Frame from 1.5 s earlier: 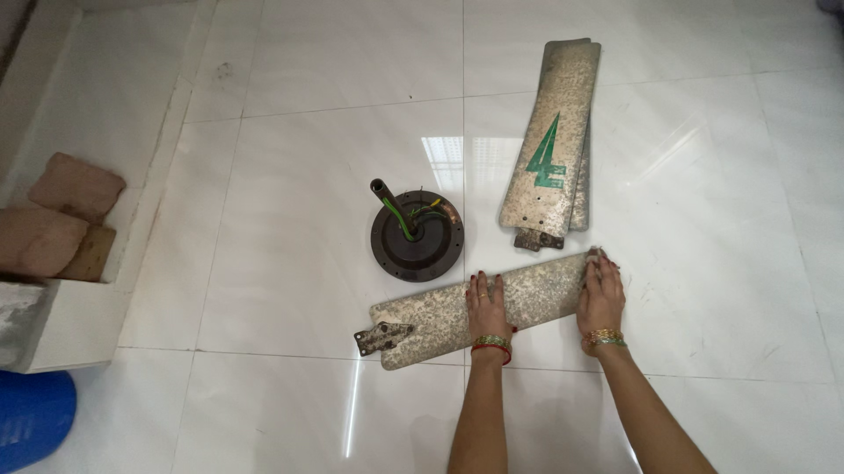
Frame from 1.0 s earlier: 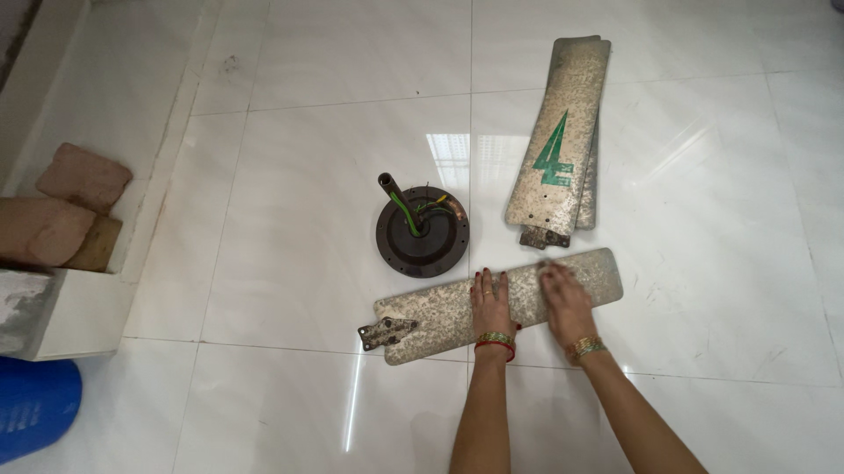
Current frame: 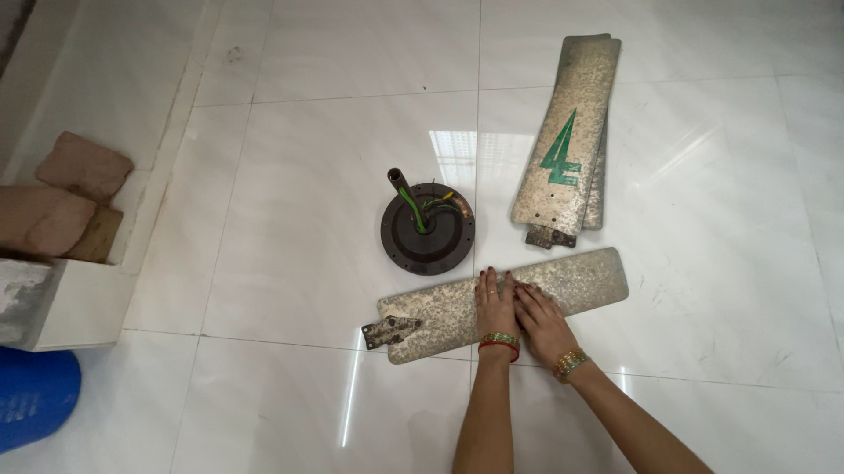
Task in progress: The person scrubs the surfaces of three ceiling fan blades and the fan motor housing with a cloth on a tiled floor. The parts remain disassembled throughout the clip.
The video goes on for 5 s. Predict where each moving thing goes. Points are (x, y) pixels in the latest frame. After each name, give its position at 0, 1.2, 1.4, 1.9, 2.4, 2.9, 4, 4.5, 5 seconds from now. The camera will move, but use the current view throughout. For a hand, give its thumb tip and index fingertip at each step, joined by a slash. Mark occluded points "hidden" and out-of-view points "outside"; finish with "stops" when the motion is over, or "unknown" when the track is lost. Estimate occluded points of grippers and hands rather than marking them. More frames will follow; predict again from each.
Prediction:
speckled fan blade with green logo: (501, 305) (585, 274) (605, 264) (539, 246) (333, 214) stops
speckled fan blade with green logo: (568, 138) (568, 138) (568, 138) (568, 138) (568, 138) (568, 138) (572, 139) (564, 148) (556, 209)
brown patterned cloth: (525, 290) hidden hidden hidden hidden (368, 272) (582, 257) (579, 258) (595, 272)
yellow-handled screwdriver: hidden (493, 306) (493, 306) (493, 306) (493, 306) (493, 306) (501, 302) (529, 283) (533, 287)
left hand: (509, 295)/(509, 262) (586, 294)/(592, 279) (604, 299)/(608, 274) (375, 307)/(353, 290) (290, 322)/(297, 320) (302, 290)/(308, 291) (496, 311)/(498, 298) (527, 285)/(517, 266) (453, 294)/(444, 287)
right hand: (527, 323)/(515, 301) (533, 326)/(538, 311) (522, 327)/(527, 315) (482, 323)/(496, 306) (360, 284)/(366, 261) (370, 279)/(371, 256) (577, 227)/(593, 224) (567, 229)/(568, 230) (524, 312)/(518, 293)

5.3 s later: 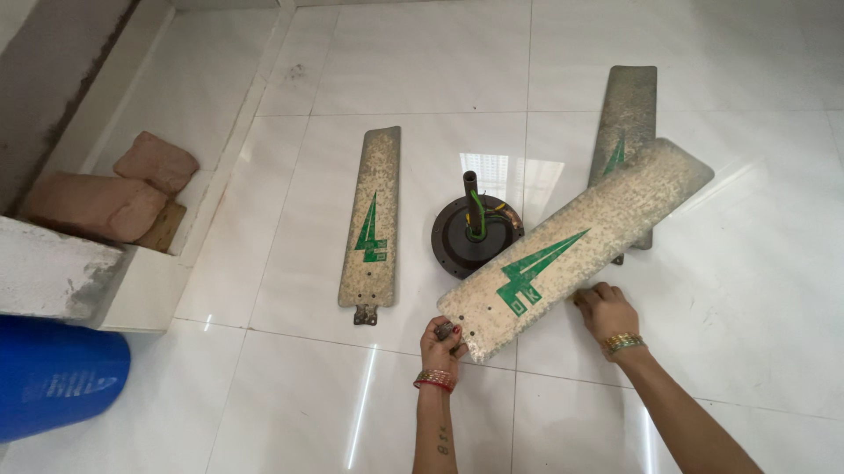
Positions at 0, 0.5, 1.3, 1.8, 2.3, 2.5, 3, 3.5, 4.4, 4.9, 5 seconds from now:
speckled fan blade with green logo: (574, 252) (558, 301) (545, 296) (546, 299) (547, 300) (552, 302) (551, 301) (556, 301) (553, 300) (546, 303) (543, 303)
brown patterned cloth: (645, 295) (662, 310) (491, 311) (437, 298) (440, 332) (443, 292) (480, 294) (536, 272) (572, 270) (579, 271) (635, 261)
left hand: (459, 330)/(448, 321) (441, 337)/(435, 327) (423, 346)/(420, 324) (426, 342)/(418, 321) (428, 344)/(421, 317) (426, 345)/(420, 315) (422, 344)/(420, 318) (524, 312)/(503, 285) (548, 326)/(525, 289) (576, 329)/(565, 289) (579, 330)/(567, 289)
right hand: (581, 304)/(581, 296) (679, 291)/(673, 281) (492, 336)/(492, 306) (446, 315)/(427, 302) (458, 349)/(440, 337) (458, 322)/(445, 304) (484, 323)/(473, 299) (539, 308)/(533, 280) (574, 300)/(566, 276) (586, 301)/(577, 276) (632, 281)/(622, 260)

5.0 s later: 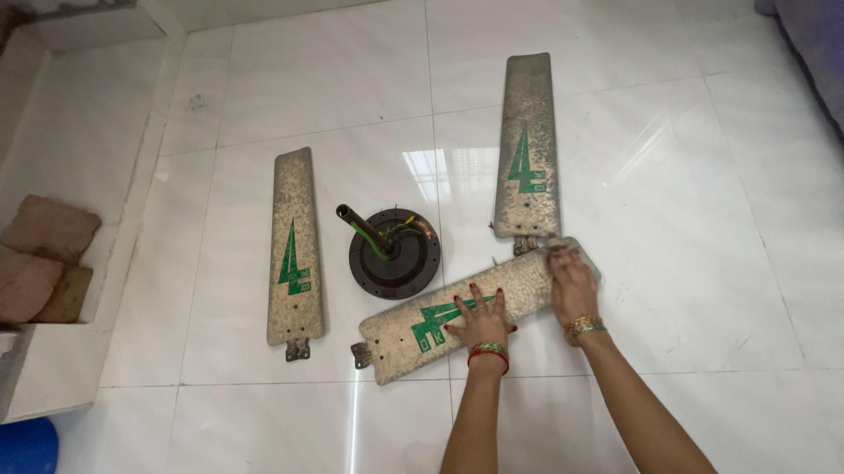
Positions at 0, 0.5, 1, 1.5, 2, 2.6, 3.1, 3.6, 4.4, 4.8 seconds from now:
speckled fan blade with green logo: (476, 312) (478, 310) (481, 310) (484, 309) (487, 302) (497, 304) (495, 303) (496, 304) (488, 302) (484, 311)
brown patterned cloth: (562, 253) (579, 249) (584, 243) (559, 253) (495, 266) (416, 304) (391, 356) (395, 356) (466, 289) (507, 272)
left hand: (517, 331)/(501, 291) (511, 329)/(504, 291) (512, 327)/(506, 290) (486, 331)/(480, 297) (429, 346)/(408, 320) (376, 374)/(372, 336) (376, 368)/(367, 335) (375, 368)/(369, 336) (400, 341)/(399, 319) (483, 313)/(479, 290)
right hand: (561, 273)/(550, 253) (578, 274)/(567, 256) (572, 272)/(575, 248) (551, 281)/(552, 257) (495, 304)/(491, 277) (417, 334)/(404, 309) (414, 368)/(388, 353) (414, 371)/(391, 353) (473, 323)/(462, 299) (514, 303)/(504, 279)

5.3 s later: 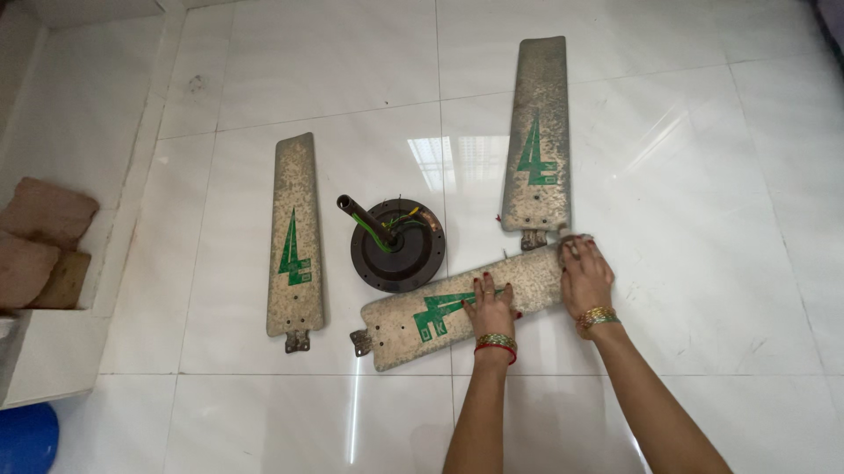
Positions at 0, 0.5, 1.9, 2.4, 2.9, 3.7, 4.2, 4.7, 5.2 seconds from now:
speckled fan blade with green logo: (481, 303) (480, 302) (498, 291) (495, 292) (502, 295) (486, 309) (491, 298) stops
brown patterned cloth: (574, 246) (587, 240) (476, 273) (437, 292) (405, 291) (401, 310) (382, 301) (385, 295) (420, 290)
left hand: (513, 313)/(509, 287) (514, 314)/(508, 286) (414, 346)/(386, 320) (414, 347)/(376, 323) (378, 342)/(369, 322) (372, 346)/(369, 331) stops
right hand: (565, 274)/(561, 248) (575, 268)/(577, 243) (472, 306)/(472, 278) (437, 303)/(452, 271) (415, 275)/(456, 265) (410, 326)/(406, 307) (399, 316)/(380, 302) (399, 317)/(382, 299) (427, 319)/(413, 296)

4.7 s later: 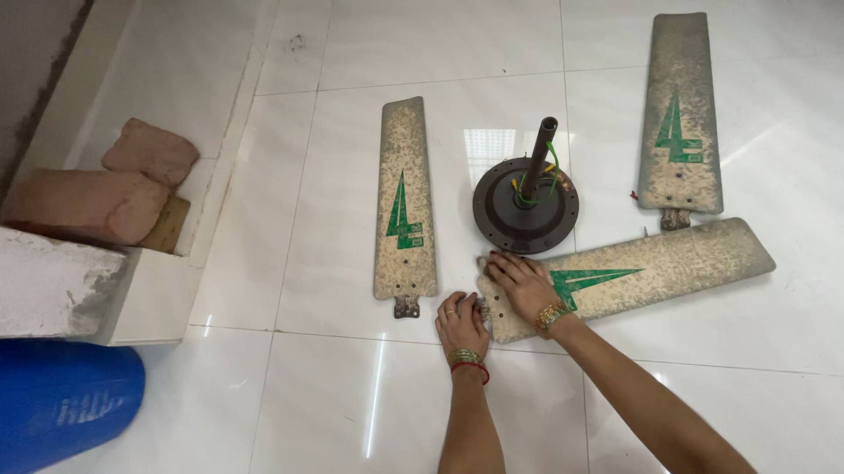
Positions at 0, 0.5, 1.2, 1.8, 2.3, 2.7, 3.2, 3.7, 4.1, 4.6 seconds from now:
speckled fan blade with green logo: (624, 275) (624, 274) (619, 272) (611, 275) (598, 278) stops
brown patterned cloth: (493, 266) (531, 263) (571, 253) (616, 240) (657, 235) (639, 238) (662, 237) (701, 228) (719, 226) (684, 234)
left hand: (475, 312)/(474, 296) (475, 313)/(475, 298) (471, 309)/(470, 293) (562, 304)/(544, 274) (604, 304)/(597, 266) (590, 303)/(605, 274) (598, 311)/(606, 275) stops
right hand: (508, 290)/(490, 270) (538, 293)/(524, 269) (560, 286)/(562, 255) (609, 280)/(611, 254) (651, 270)/(650, 244) (642, 273)/(636, 247) (659, 273)/(658, 247) (683, 268)/(690, 239) (703, 263)/(714, 233) (686, 271)/(685, 242)

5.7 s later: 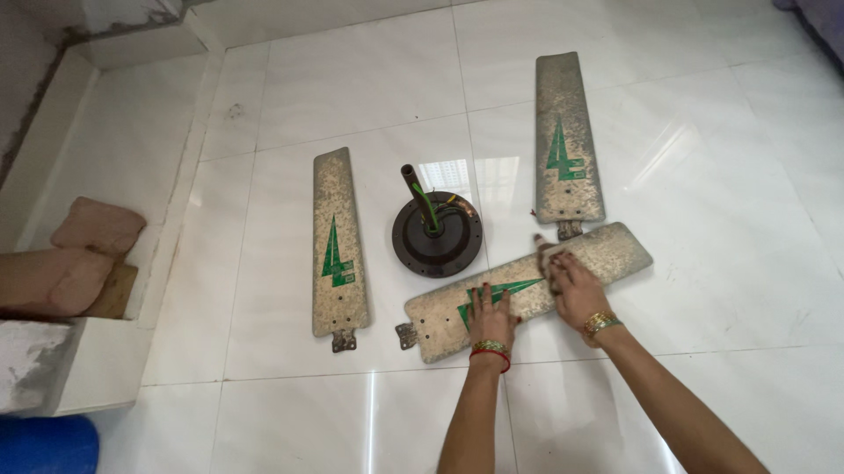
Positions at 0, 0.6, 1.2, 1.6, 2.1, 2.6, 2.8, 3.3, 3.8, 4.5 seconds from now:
brown patterned cloth: (549, 257) (442, 307) (425, 326) (436, 306) (494, 278) (499, 283) (511, 274) (572, 256) (604, 248) (564, 262)
left hand: (515, 316)/(504, 290) (423, 348)/(422, 323) (417, 349)/(410, 312) (420, 348)/(408, 312) (425, 348)/(411, 314) (430, 336)/(420, 315) (467, 325)/(454, 301) (530, 321)/(533, 287) (523, 321)/(537, 292) (530, 310)/(539, 293)
right hand: (563, 293)/(556, 265) (471, 337)/(454, 314) (455, 347)/(429, 332) (460, 330)/(443, 315) (503, 313)/(494, 286) (506, 314)/(499, 288) (522, 311)/(513, 285) (574, 293)/(570, 265) (600, 288)/(597, 279) (582, 290)/(568, 268)

